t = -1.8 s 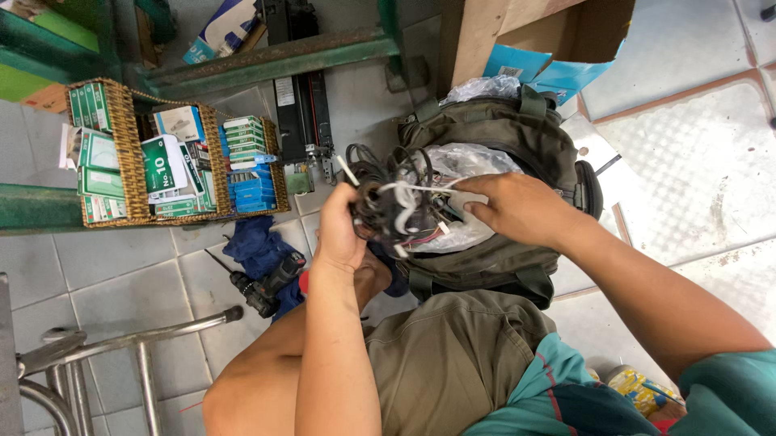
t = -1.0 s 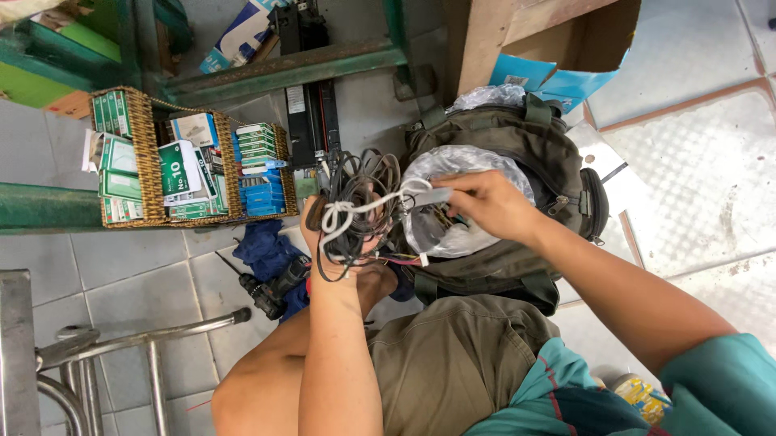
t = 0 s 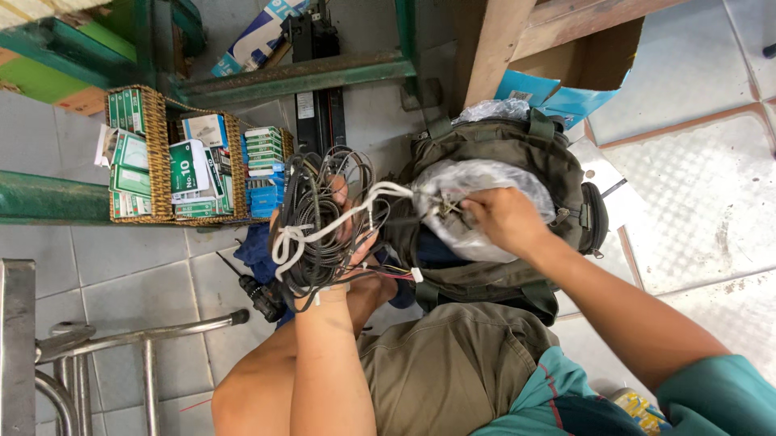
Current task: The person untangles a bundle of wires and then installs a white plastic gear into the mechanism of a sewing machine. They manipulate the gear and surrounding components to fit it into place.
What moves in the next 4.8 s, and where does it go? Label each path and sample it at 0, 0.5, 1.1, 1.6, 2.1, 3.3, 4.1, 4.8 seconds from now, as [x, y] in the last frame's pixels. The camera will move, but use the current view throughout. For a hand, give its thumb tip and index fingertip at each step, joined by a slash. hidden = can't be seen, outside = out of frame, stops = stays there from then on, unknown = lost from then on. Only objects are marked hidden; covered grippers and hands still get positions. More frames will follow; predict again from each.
bundle of black belts and wires tied with white cord: [327, 220] [355, 222] [362, 204] [271, 221] [284, 228] [351, 219] [195, 351] outside
small red and yellow wire with white connector: [394, 272] [412, 276] [423, 240] [352, 238] [366, 244] [454, 234] [568, 200] hidden
left hand: [274, 202]/[320, 180] [303, 201]/[350, 187] [316, 204]/[355, 191] [238, 226]/[265, 222] [240, 246]/[271, 211] [326, 236]/[326, 219] [150, 394]/[161, 353] outside
right hand: [462, 205]/[464, 202] [439, 211]/[432, 206] [468, 237]/[470, 244] [492, 212]/[492, 205] [399, 220]/[389, 223] [492, 240]/[486, 224] [571, 195]/[583, 187] outside

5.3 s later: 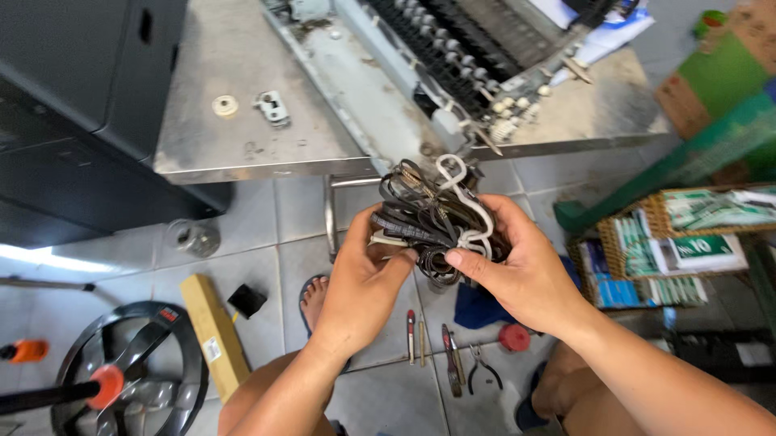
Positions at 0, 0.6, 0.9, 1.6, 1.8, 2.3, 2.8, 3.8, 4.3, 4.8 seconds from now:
bundle of black belts and wires tied with white cord: [439, 220] [461, 217] [483, 221] [513, 214] [522, 215] [508, 227] [499, 228] [506, 231] [525, 290] [544, 287]
left hand: [411, 253]/[401, 208] [388, 222]/[406, 231] [423, 212]/[432, 225] [450, 205]/[457, 215] [456, 206]/[459, 217] [479, 211]/[480, 207] [484, 214]/[483, 217] [499, 235]/[454, 197] [524, 275]/[526, 262] [542, 278]/[536, 267]
right hand: [454, 257]/[463, 209] [472, 259]/[491, 205] [494, 260]/[510, 210] [531, 250]/[541, 206] [537, 251]/[547, 205] [512, 273]/[551, 186] [539, 245]/[524, 214] [532, 239]/[537, 225] [554, 263]/[541, 260] [566, 264]/[549, 263]

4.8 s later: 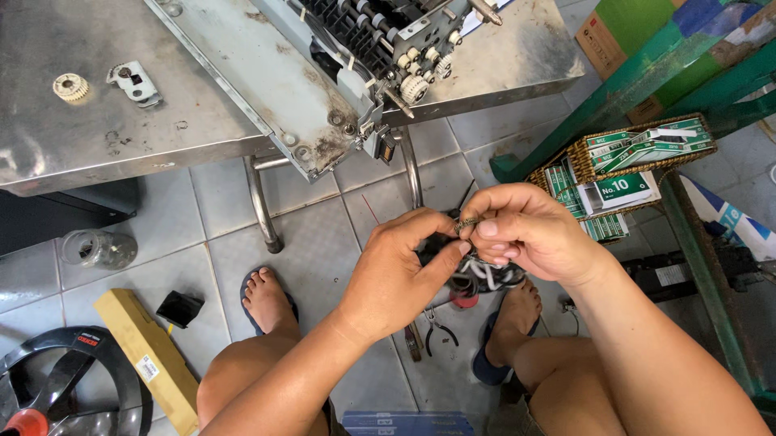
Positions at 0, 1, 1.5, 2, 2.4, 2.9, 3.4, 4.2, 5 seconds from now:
bundle of black belts and wires tied with white cord: [467, 257] [414, 268] [465, 256] [439, 257] [415, 234] [455, 246] [470, 248] [461, 249] [474, 251]
left hand: [462, 248]/[456, 236] [403, 191]/[406, 177] [455, 232]/[473, 232] [452, 214]/[451, 208] [393, 164]/[399, 158] [445, 231]/[457, 235] [470, 246]/[474, 229] [468, 244]/[469, 229] [478, 253]/[472, 247]
right hand: [488, 228]/[471, 229] [434, 271]/[412, 271] [498, 175]/[466, 165] [464, 220]/[435, 213] [424, 243]/[402, 247] [505, 166]/[481, 165] [526, 149]/[497, 139] [488, 179]/[478, 154] [513, 154]/[502, 129]

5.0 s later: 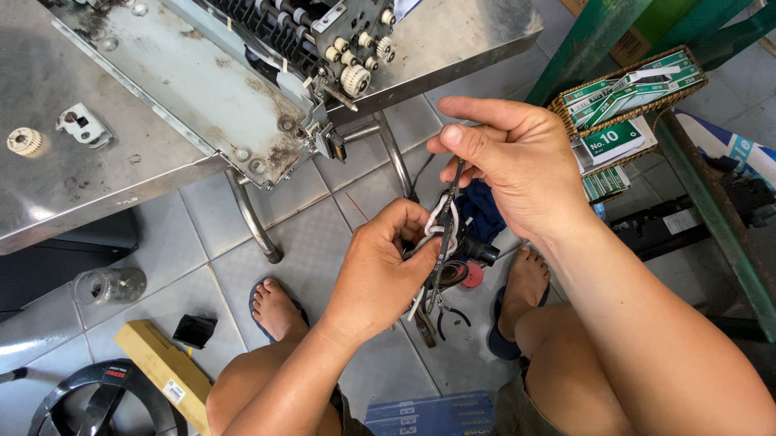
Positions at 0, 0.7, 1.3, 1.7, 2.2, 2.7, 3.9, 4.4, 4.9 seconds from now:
bundle of black belts and wires tied with white cord: [434, 240] [471, 219] [465, 230] [450, 215] [428, 216] [408, 222] [367, 221] [365, 225] [350, 220]
left hand: [442, 240]/[435, 235] [441, 284]/[445, 269] [435, 231]/[416, 240] [469, 255]/[450, 200] [460, 259]/[422, 214] [434, 261]/[395, 220] [391, 242]/[355, 224] [378, 242]/[350, 219] [378, 240]/[341, 218]
right hand: [452, 133]/[442, 108] [501, 97]/[483, 56] [502, 143]/[462, 87] [538, 103]/[529, 23] [457, 156]/[458, 146] [434, 224]/[439, 214] [403, 235]/[398, 241] [389, 264]/[401, 261] [452, 272]/[454, 277]

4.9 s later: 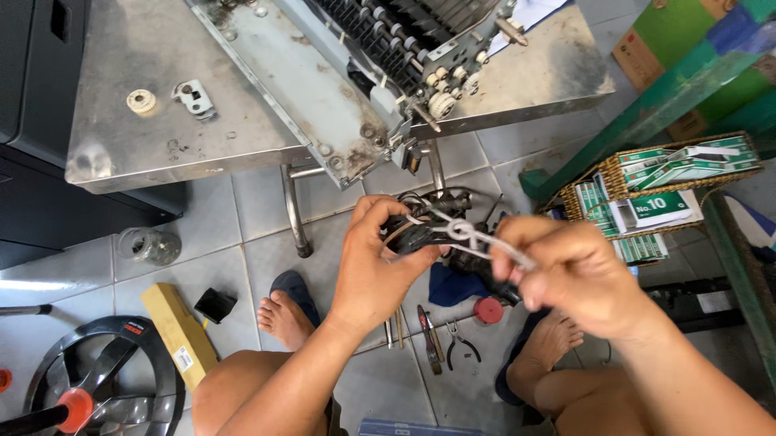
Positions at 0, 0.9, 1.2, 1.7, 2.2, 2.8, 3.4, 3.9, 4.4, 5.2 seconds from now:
bundle of black belts and wires tied with white cord: [424, 225] [403, 220] [420, 225] [447, 248] [463, 258] [455, 257] [479, 326] outside outside outside
left hand: [439, 250]/[408, 222] [411, 239]/[377, 211] [426, 251]/[400, 213] [449, 270]/[428, 226] [455, 291]/[433, 227] [458, 283]/[422, 236] [455, 372]/[446, 315] outside/[417, 432] outside/[433, 429] outside/[459, 430]
right hand: [528, 290]/[520, 297] [529, 213]/[495, 213] [462, 250]/[456, 241] [521, 197]/[522, 187] [560, 164]/[559, 145] [593, 184]/[574, 173] [716, 291]/[686, 261] [582, 396]/[559, 369] [568, 429]/[543, 408] outside

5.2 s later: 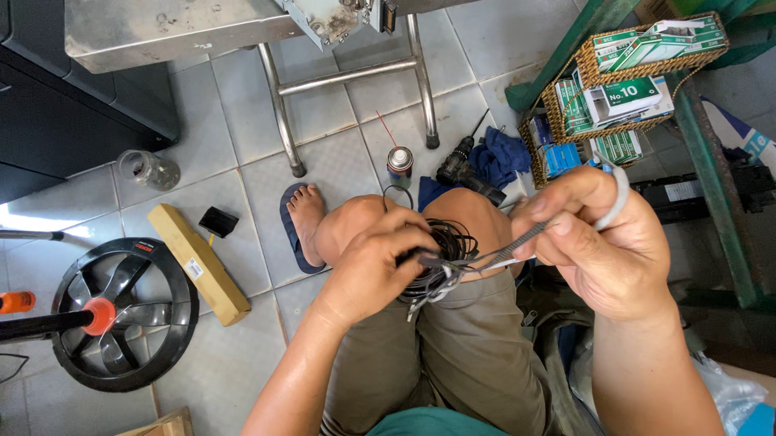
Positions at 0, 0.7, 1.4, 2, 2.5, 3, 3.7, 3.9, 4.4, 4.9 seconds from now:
bundle of black belts and wires tied with white cord: [436, 260] [436, 248] [428, 246] [434, 243] [437, 243] [437, 244] [436, 246] [426, 249] [419, 256] [422, 258]
left hand: [425, 261]/[433, 245] [417, 248]/[420, 238] [384, 231]/[392, 235] [381, 251]/[397, 244] [321, 245]/[335, 253] [355, 235]/[375, 228] [404, 217]/[400, 228] [391, 196]/[385, 214] [416, 219]/[426, 222] [404, 230]/[424, 219]
right hand: [567, 222]/[548, 218] [622, 233]/[605, 228] [644, 197]/[626, 194] [629, 172]/[615, 164] [637, 171]/[626, 164] [648, 170]/[636, 158] [529, 211]/[516, 179] [497, 220]/[483, 193] [448, 234]/[448, 220] [445, 234]/[452, 225]

